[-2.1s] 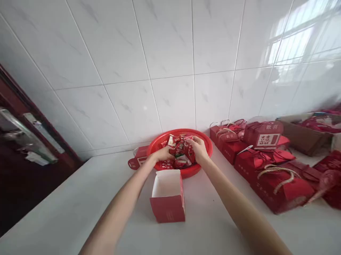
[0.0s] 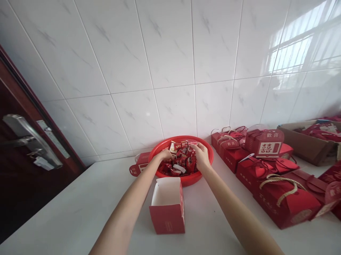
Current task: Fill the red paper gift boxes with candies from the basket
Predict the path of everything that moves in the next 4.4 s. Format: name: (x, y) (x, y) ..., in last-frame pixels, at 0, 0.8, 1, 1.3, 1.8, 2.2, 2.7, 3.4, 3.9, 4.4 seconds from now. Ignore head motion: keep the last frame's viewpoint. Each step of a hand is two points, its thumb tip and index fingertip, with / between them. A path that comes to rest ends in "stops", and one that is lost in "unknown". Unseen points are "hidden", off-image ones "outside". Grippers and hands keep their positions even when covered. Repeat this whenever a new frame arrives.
red and white wrapped candy: hidden hidden hidden (174, 147) (168, 170) (171, 195) hidden hidden hidden hidden
bunch of red wrapped candies: (192, 147) (196, 147) (196, 147) (196, 146) (195, 147) (194, 147) (192, 148) (163, 175) (166, 187) (162, 182)
left hand: (176, 153)/(173, 156) (185, 163)/(182, 161) (182, 161)/(181, 162) (179, 148)/(179, 149) (170, 166)/(170, 162) (169, 184)/(171, 181) (160, 199)/(165, 189) (161, 210)/(160, 186) (161, 211)/(159, 185) (162, 213)/(160, 186)
right hand: (191, 144)/(192, 146) (194, 142)/(196, 146) (194, 143)/(196, 147) (194, 143)/(195, 145) (192, 144)/(192, 145) (191, 144)/(191, 145) (187, 144)/(189, 146) (161, 180)/(165, 182) (165, 180)/(163, 188) (161, 184)/(159, 190)

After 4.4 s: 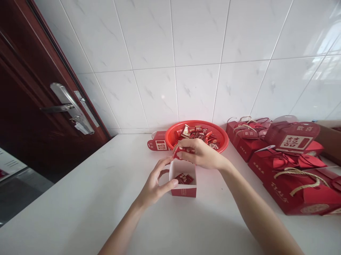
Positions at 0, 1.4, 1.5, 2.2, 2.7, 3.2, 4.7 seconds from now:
red paper gift box: (183, 179) (183, 177) (182, 178) (183, 184) (186, 190) stops
left hand: (177, 178)/(175, 158) (173, 172)/(172, 161) (175, 173)/(171, 161) (183, 181)/(178, 165) (181, 184)/(182, 173) (187, 182)/(181, 165) (182, 174)/(180, 174)
right hand: (179, 154)/(178, 159) (197, 165)/(195, 159) (197, 165)/(192, 155) (188, 168)/(184, 165) (192, 172)/(179, 163) (195, 172)/(193, 177) unknown

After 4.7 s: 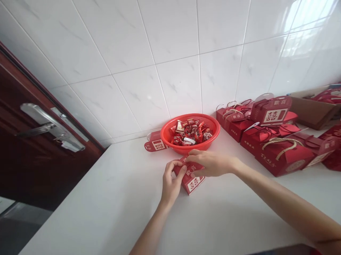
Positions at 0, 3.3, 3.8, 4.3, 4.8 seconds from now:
red paper gift box: (190, 176) (334, 174) stops
red paper gift box: (156, 142) (156, 142) (154, 142) (168, 152) (206, 172)
left hand: (184, 165)/(182, 167) (228, 192)/(236, 192) (147, 144)/(149, 144) (169, 155)/(173, 157) (210, 183)/(204, 189)

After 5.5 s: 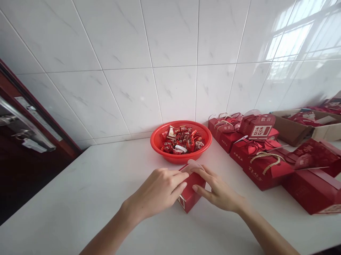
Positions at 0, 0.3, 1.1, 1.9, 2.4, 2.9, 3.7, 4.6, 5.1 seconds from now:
red paper gift box: (191, 188) (184, 187) (183, 186) (179, 187) stops
bunch of red and white candies: hidden hidden hidden hidden hidden (180, 144) hidden (176, 137) (177, 141)
left hand: (183, 180)/(183, 189) (175, 179)/(181, 179) (178, 179)/(179, 171) (176, 156)/(176, 157) (182, 147)/(181, 144) (182, 152)/(183, 145) unknown
right hand: (195, 187)/(187, 171) (197, 183)/(191, 179) (199, 199)/(191, 182) (204, 188)/(194, 176) (203, 175)/(197, 170) (193, 141)/(191, 140) (187, 135)/(188, 134) (191, 130)/(191, 129) (190, 130)/(191, 129)

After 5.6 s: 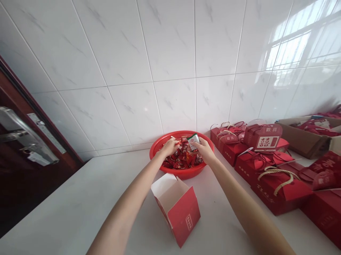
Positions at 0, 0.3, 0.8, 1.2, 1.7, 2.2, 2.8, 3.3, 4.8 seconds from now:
bunch of red and white candies: (177, 145) (178, 144) (178, 143) (175, 144) (178, 145) (174, 151) (178, 149) (176, 143) (174, 149)
left hand: (180, 145)/(180, 148) (182, 147)/(182, 148) (183, 148)/(185, 145) (175, 146)/(181, 145) (186, 149)/(186, 150) (174, 158)/(177, 159) (181, 153)/(179, 153) (182, 144)/(181, 141) (174, 151)/(171, 154)
right hand: (189, 142)/(191, 141) (189, 142)/(191, 142) (186, 144)/(190, 141) (190, 143)/(193, 139) (187, 148)/(190, 143) (187, 146)/(191, 143) (187, 144)/(191, 142) (186, 145)/(190, 141) (184, 144)/(188, 142)

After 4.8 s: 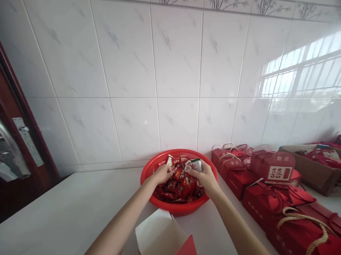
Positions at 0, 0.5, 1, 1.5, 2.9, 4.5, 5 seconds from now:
red paper gift box: (166, 238) (166, 238) (166, 238) (166, 238) outside outside outside
bunch of red and white candies: (172, 171) (172, 161) (170, 162) (140, 189) outside hidden hidden
white-green packet with red candy: (194, 166) (195, 163) (192, 165) (182, 187) (185, 225) outside outside
left hand: (172, 174)/(167, 177) (171, 164)/(172, 161) (175, 161)/(174, 158) (146, 188)/(150, 181) outside/(166, 241) outside/(165, 237) outside/(171, 236)
right hand: (185, 168)/(189, 165) (187, 167)/(192, 163) (183, 169)/(186, 164) (169, 205)/(169, 185) (183, 249)/(177, 234) (184, 251)/outside outside

